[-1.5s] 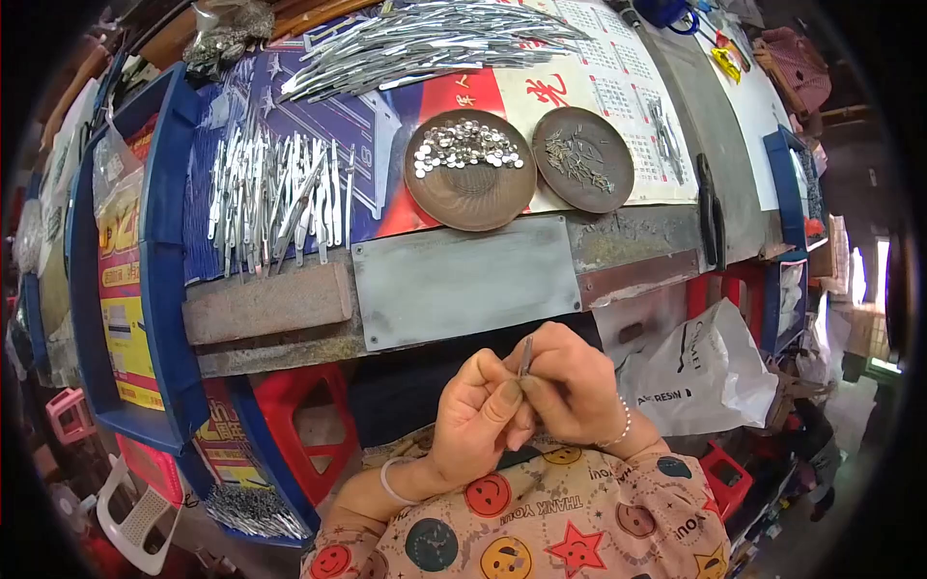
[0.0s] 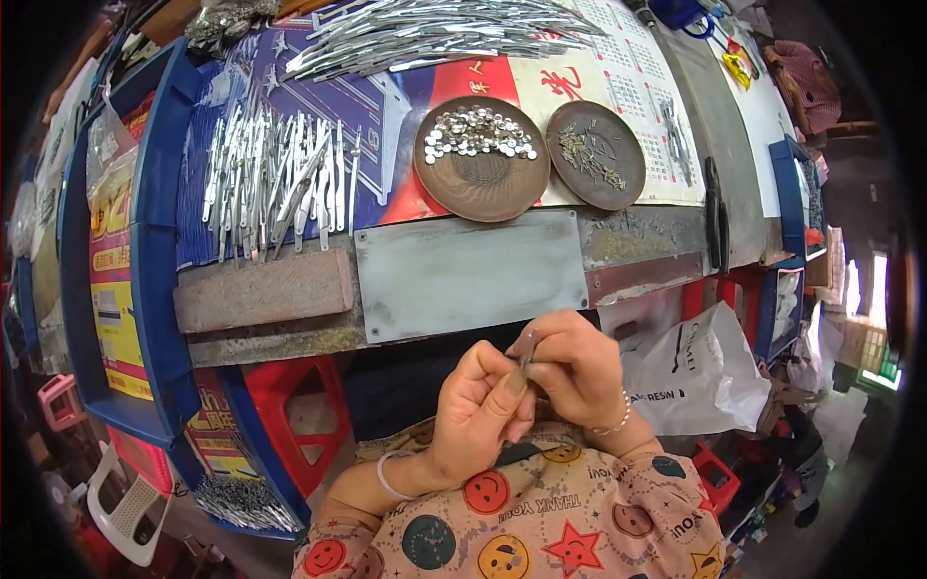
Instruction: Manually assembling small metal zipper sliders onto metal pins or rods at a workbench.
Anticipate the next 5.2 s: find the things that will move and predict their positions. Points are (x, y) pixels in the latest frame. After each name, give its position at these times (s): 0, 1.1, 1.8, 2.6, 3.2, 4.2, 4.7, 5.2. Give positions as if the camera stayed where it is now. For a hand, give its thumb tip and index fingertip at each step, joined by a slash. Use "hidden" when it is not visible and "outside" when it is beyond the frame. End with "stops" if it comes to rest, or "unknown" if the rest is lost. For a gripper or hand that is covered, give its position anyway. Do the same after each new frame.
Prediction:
slim metal tweezer-like strip: (524, 362) (560, 388) (546, 365) (534, 366) (531, 358) (533, 355) (514, 348) (527, 343)
small silver slider piece: hidden hidden hidden hidden hidden hidden (523, 331) (640, 198)
left hand: (510, 371)/(511, 380) (545, 403)/(540, 407) (531, 385)/(526, 392) (520, 383)/(518, 391) (517, 370)/(517, 379) (516, 368)/(514, 377) (498, 360)/(496, 364) (494, 342)/(527, 346)
right hand: (522, 361)/(537, 354) (576, 409)/(558, 389) (544, 382)/(548, 366) (527, 380)/(541, 369) (525, 363)/(540, 352) (554, 356)/(527, 349) (525, 351)/(532, 348) (612, 189)/(625, 184)

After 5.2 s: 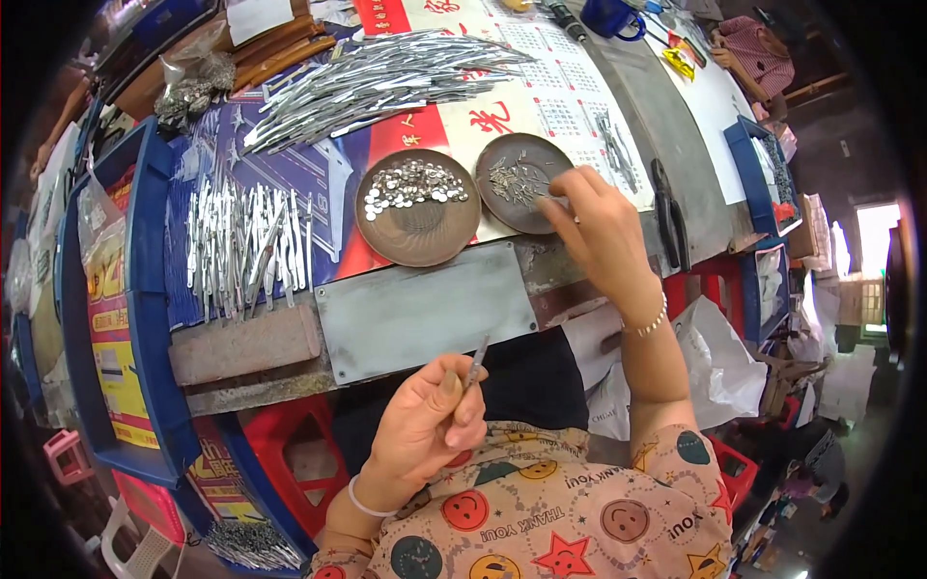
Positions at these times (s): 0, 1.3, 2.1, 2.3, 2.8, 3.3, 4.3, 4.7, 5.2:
slim metal tweezer-like strip: (474, 369) (492, 398) (489, 377) (483, 376) (476, 377) (464, 382) (489, 409) (501, 415) (495, 420)
small silver slider piece: (574, 217) (576, 248) stops
tiny metal pin: hidden hidden (552, 189) (522, 276) (484, 369) (468, 373) (489, 403) (503, 409) hidden
left hand: (443, 372)/(475, 372) (487, 399)/(500, 394) (475, 380)/(490, 383) (470, 380)/(484, 383) (462, 383)/(470, 384) (456, 389)/(457, 391) (479, 418)/(478, 419) (493, 430)/(491, 430) (483, 420)/(500, 410)
right hand: (547, 213)/(559, 206) (556, 199)/(560, 186) (562, 195)/(558, 189) (539, 266)/(539, 258) (498, 368)/(497, 363) (477, 372)/(478, 366) (491, 413)/(496, 403) (500, 412)/(509, 408) (508, 421)/(489, 404)

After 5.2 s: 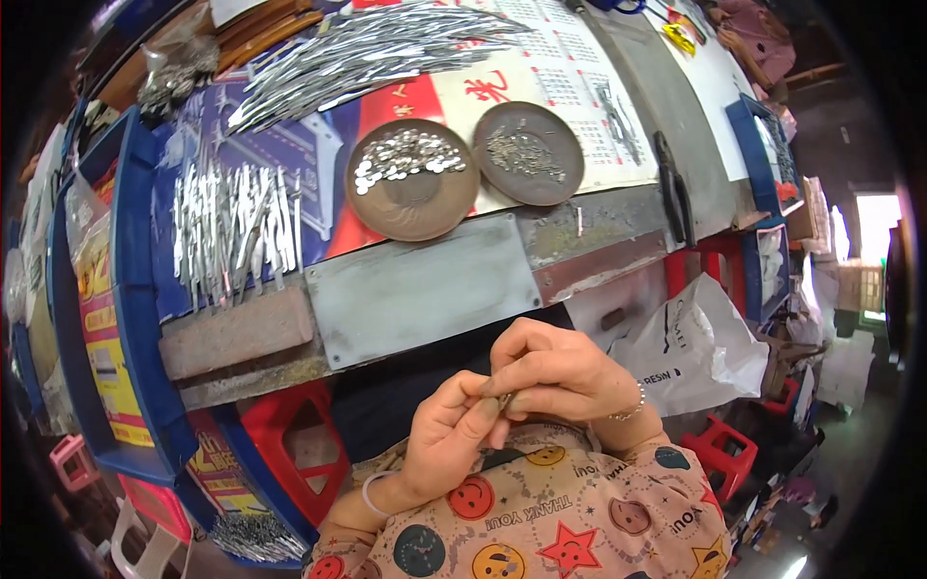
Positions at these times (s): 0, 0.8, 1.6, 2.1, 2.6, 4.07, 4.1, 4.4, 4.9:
slim metal tweezer-like strip: (501, 402) (512, 390) (523, 397) (524, 397) (530, 389) (462, 360) (459, 359) (461, 341) (491, 358)
small silver slider piece: (579, 220) (591, 272) (532, 390) (531, 391) (539, 380) hidden hidden hidden hidden
small shiny round metal cap: hidden hidden hidden hidden hidden (444, 245) (448, 259) (485, 362) (492, 369)
left hand: (488, 403)/(506, 392) (505, 393)/(519, 385) (512, 401)/(527, 395) (513, 403)/(528, 396) (518, 401)/(530, 390) (450, 384)/(460, 365) (449, 383)/(458, 364) (453, 365)/(457, 340) (486, 384)/(493, 350)
right hand: (514, 404)/(495, 386) (604, 287)/(607, 276) (555, 389)/(552, 378) (558, 390)/(548, 376) (538, 379)/(547, 364) (460, 260)/(462, 253) (464, 267)/(465, 263) (501, 366)/(501, 355) (497, 376)/(506, 366)

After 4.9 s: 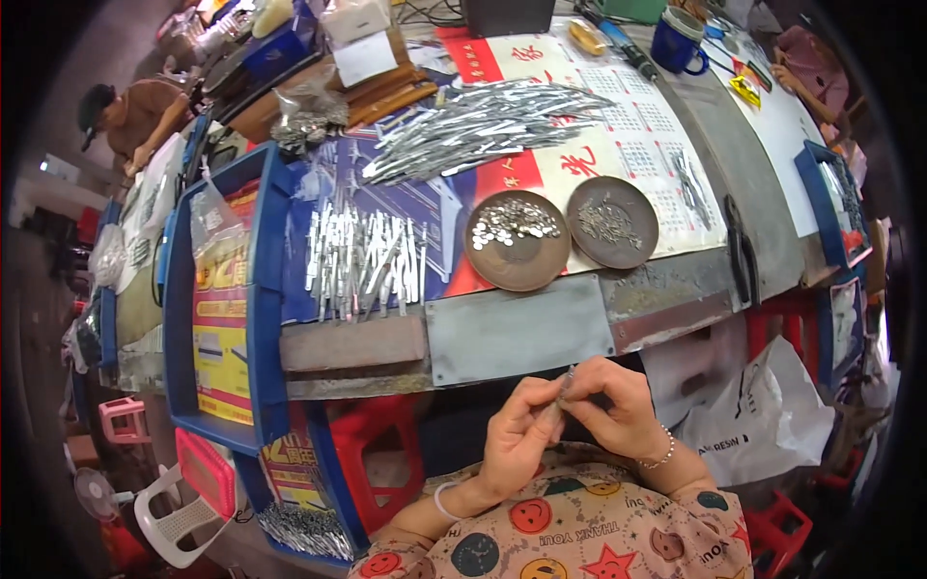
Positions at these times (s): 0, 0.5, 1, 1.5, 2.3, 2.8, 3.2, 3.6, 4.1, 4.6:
slim metal tweezer-like strip: (562, 391) (553, 390) (544, 413) (544, 400) (562, 417) (557, 404) (552, 416) (561, 419) (554, 423) (552, 439)
small shiny round metal cap: (562, 400) (557, 397) (548, 418) (548, 407) (565, 419) (559, 409) (554, 419) (555, 422) (556, 426) (555, 442)
left hand: (555, 412)/(564, 384) (549, 415)/(550, 393) (543, 430)/(540, 417) (542, 423)/(540, 404) (554, 434)/(555, 414) (553, 425)/(545, 405) (546, 432)/(541, 415) (552, 433)/(545, 431) (546, 435)/(540, 420) (549, 450)/(543, 448)
right hand: (565, 407)/(573, 397) (553, 403)/(559, 391) (547, 423)/(550, 413) (543, 410)/(551, 401) (539, 426)/(561, 420) (569, 375)/(622, 323) (539, 430)/(551, 420) (547, 411)/(602, 328) (563, 401)/(566, 414) (633, 325)/(640, 321)

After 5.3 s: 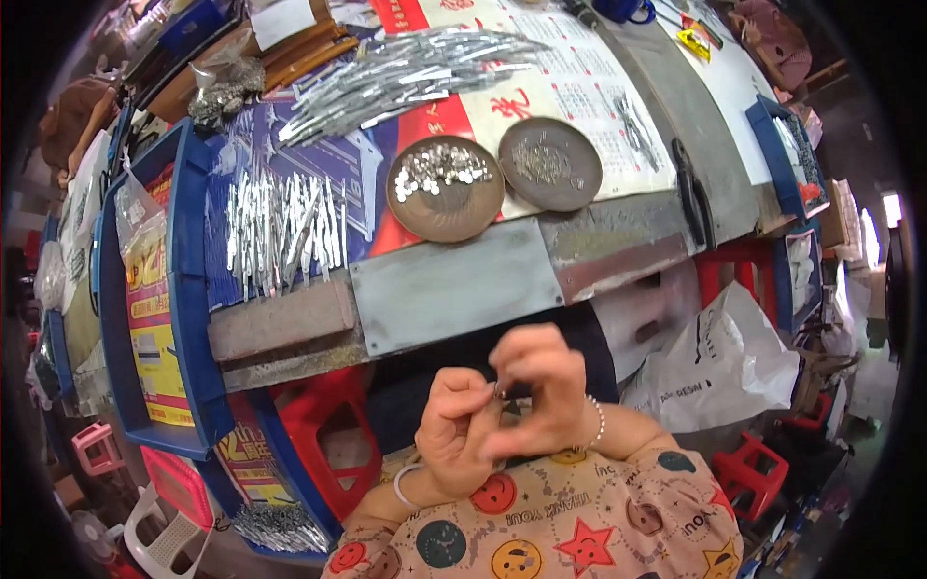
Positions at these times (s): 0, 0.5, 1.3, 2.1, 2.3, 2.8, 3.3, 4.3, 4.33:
slim metal tweezer-like strip: (497, 392) (496, 375) (519, 387) (339, 218) stops
slim metal tweezer-like strip: hidden hidden hidden hidden hidden (327, 142) (498, 383) (522, 359) (523, 359)
left hand: (493, 403)/(482, 393) (493, 405)/(481, 389) (507, 397)/(521, 385) (343, 205)/(330, 196) (334, 178)/(321, 165) (329, 160)/(317, 156) (507, 396)/(505, 375) (516, 370)/(527, 358) (516, 369)/(527, 357)
right hand: (473, 451)/(506, 369) (483, 389)/(504, 376) (513, 358)/(532, 370) (485, 392)/(496, 378) (486, 393)/(496, 378) (489, 403)/(494, 384) (521, 390)/(510, 376) (572, 157)/(575, 149) (573, 156)/(576, 149)

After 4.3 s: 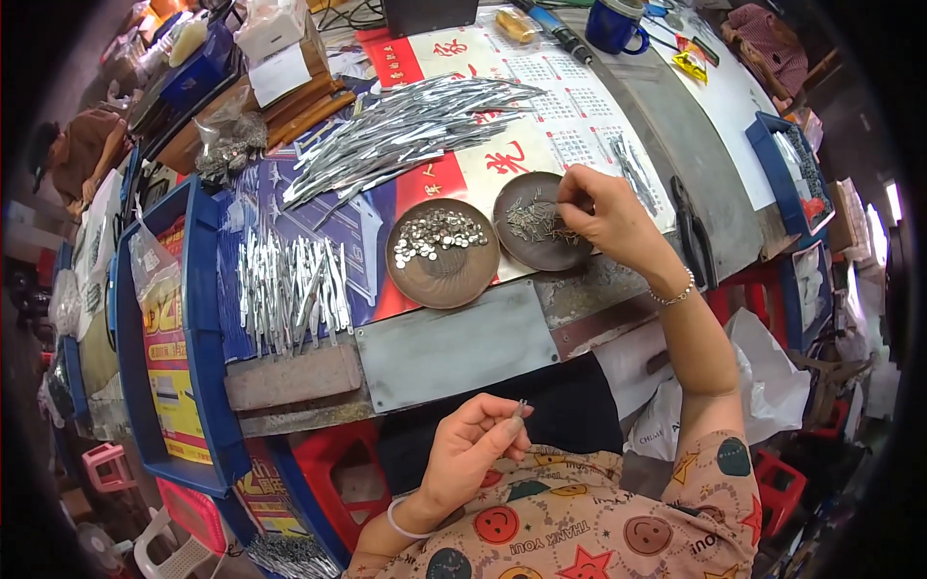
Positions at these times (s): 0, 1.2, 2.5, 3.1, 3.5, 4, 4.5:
slim metal tweezer-like strip: (519, 414) (496, 401) (493, 414) (496, 424) (495, 429) (479, 437) (454, 427)
tiny metal pin: (558, 206) (511, 375) (494, 408) (496, 418) (493, 424) hidden hidden
left hand: (512, 424)/(523, 412) (484, 412)/(494, 414) (489, 425)/(487, 427) (494, 436)/(493, 440) (492, 443)/(489, 447) (480, 444)/(490, 434) (450, 435)/(460, 417)
right hand: (568, 209)/(571, 202) (525, 369)/(513, 368) (503, 406)/(506, 388) (499, 419)/(509, 410) (493, 433)/(503, 420) (482, 446)/(478, 435) (460, 346)/(456, 336)

